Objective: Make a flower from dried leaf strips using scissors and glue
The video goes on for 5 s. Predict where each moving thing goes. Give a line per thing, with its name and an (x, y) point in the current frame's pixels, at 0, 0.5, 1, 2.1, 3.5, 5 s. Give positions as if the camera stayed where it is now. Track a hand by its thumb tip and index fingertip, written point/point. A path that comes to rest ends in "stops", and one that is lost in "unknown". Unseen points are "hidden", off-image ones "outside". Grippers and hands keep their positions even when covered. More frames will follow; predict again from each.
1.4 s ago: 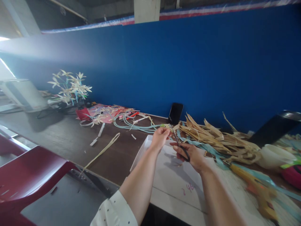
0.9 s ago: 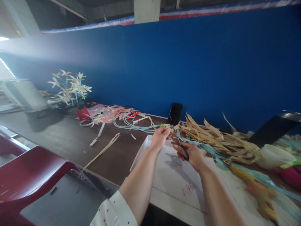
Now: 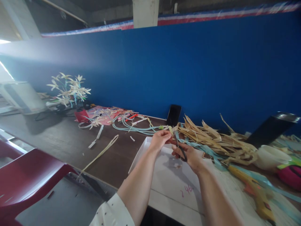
right hand: (174, 147)/(171, 142) (173, 147)/(170, 144) (172, 148)/(169, 145) (177, 142)/(175, 140) (171, 148)/(169, 146) (176, 142)/(177, 139)

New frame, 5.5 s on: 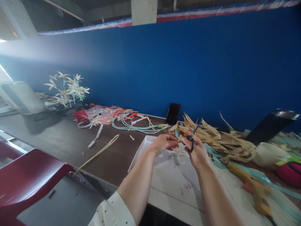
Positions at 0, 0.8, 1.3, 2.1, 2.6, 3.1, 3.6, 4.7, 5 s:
black-handled scissors: (191, 139) (189, 139) (179, 145) (179, 145) (183, 142) (179, 144) (193, 138) stops
small dried leaf strip: (179, 140) (178, 138) (172, 130) (172, 130) (173, 131) (173, 131) (179, 139) stops
left hand: (180, 142)/(177, 142) (177, 137)/(175, 138) (173, 133)/(172, 134) (174, 133)/(172, 134) (174, 134)/(174, 135) (173, 134)/(173, 134) (177, 139)/(179, 140) (182, 140)/(180, 142) (180, 141)/(178, 142)
right hand: (183, 139)/(185, 131) (181, 139)/(181, 133) (172, 145)/(170, 142) (172, 145)/(169, 143) (176, 141)/(175, 137) (172, 144)/(170, 141) (184, 138)/(186, 134) stops

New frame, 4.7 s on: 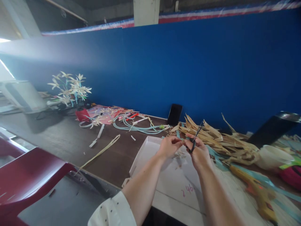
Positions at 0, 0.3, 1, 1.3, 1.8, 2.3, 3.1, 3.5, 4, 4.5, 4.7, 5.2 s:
black-handled scissors: (194, 140) (193, 140) (182, 147) (181, 148) (181, 147) (187, 143) (193, 141) (194, 141) (194, 140) (192, 140) (182, 145) (182, 147)
small dried leaf strip: (182, 140) (182, 140) (174, 132) (174, 132) (174, 132) (175, 134) (180, 140) (182, 142) (182, 142) (180, 137) (176, 133) (175, 134)
left hand: (184, 142)/(181, 143) (181, 142)/(180, 143) (175, 135)/(174, 135) (174, 135)/(174, 135) (174, 135)/(174, 135) (176, 136)/(175, 135) (182, 145)/(182, 138) (180, 139)/(182, 141) (180, 141)/(182, 143) (180, 139)/(180, 138) (177, 136)/(175, 135) (176, 136)/(175, 136)
right hand: (185, 140)/(187, 134) (184, 140)/(187, 133) (173, 147)/(172, 144) (173, 147)/(172, 144) (174, 148)/(172, 144) (180, 140)/(180, 138) (184, 139)/(187, 133) (185, 139)/(188, 133) (185, 140)/(188, 133) (183, 139)/(184, 135) (176, 143)/(174, 141) (175, 146)/(173, 146)

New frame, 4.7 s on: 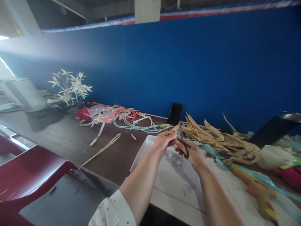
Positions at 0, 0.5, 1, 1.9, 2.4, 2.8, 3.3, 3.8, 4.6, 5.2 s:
small dried leaf strip: (177, 132) (176, 133) (176, 133) (176, 132) (175, 132) (175, 131) (176, 131) (182, 136) stops
left hand: (178, 135)/(176, 135) (177, 135)/(176, 135) (177, 135)/(176, 135) (177, 135)/(176, 135) (177, 134)/(175, 134) (176, 133)/(175, 133) (176, 134)/(175, 133) (182, 138)/(183, 137) (184, 137)/(186, 137) (184, 139)/(187, 139)
right hand: (177, 143)/(175, 140) (176, 145)/(174, 145) (175, 146)/(173, 146) (175, 145)/(173, 144) (178, 143)/(180, 139) (176, 146)/(177, 142) (175, 146)/(176, 143) (177, 149)/(177, 141) (182, 147)/(181, 139) (183, 149)/(184, 147)

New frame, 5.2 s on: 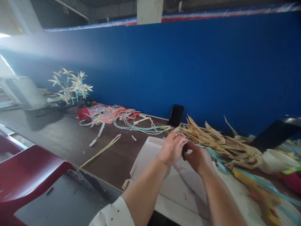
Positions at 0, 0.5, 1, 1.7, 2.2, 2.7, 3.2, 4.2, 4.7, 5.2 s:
black-handled scissors: (184, 150) (182, 146) (179, 144) (179, 142) (188, 145) (196, 147) hidden hidden hidden hidden
small dried leaf strip: (185, 140) (181, 136) (176, 132) (171, 130) (172, 134) (175, 139) (177, 142) (179, 141) stops
left hand: (186, 142)/(189, 142) (181, 139)/(184, 140) (176, 136)/(178, 137) (173, 131)/(173, 131) (174, 136)/(173, 137) (175, 141)/(175, 142) (175, 143)/(175, 144) (176, 142)/(177, 143) (178, 140)/(177, 140) (180, 140)/(178, 140)
right hand: (184, 151)/(185, 149) (182, 150)/(180, 141) (183, 144)/(183, 138) (187, 141)/(184, 141) unknown

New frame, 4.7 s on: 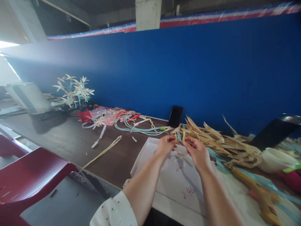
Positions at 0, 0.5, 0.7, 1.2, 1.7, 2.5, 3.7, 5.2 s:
small dried leaf strip: (178, 142) (178, 140) (178, 139) (181, 144) (182, 144) (169, 140) hidden (171, 140)
left hand: (177, 141)/(176, 141) (179, 140)/(177, 140) (179, 141)/(178, 141) (182, 146)/(182, 146) (181, 144)/(182, 145) (168, 141)/(169, 142) stops
right hand: (184, 142)/(185, 139) (186, 142)/(186, 142) (187, 143)/(187, 138) (183, 142)/(182, 142) (186, 140)/(185, 142) (221, 130)/(221, 130) (164, 142)/(162, 145) unknown

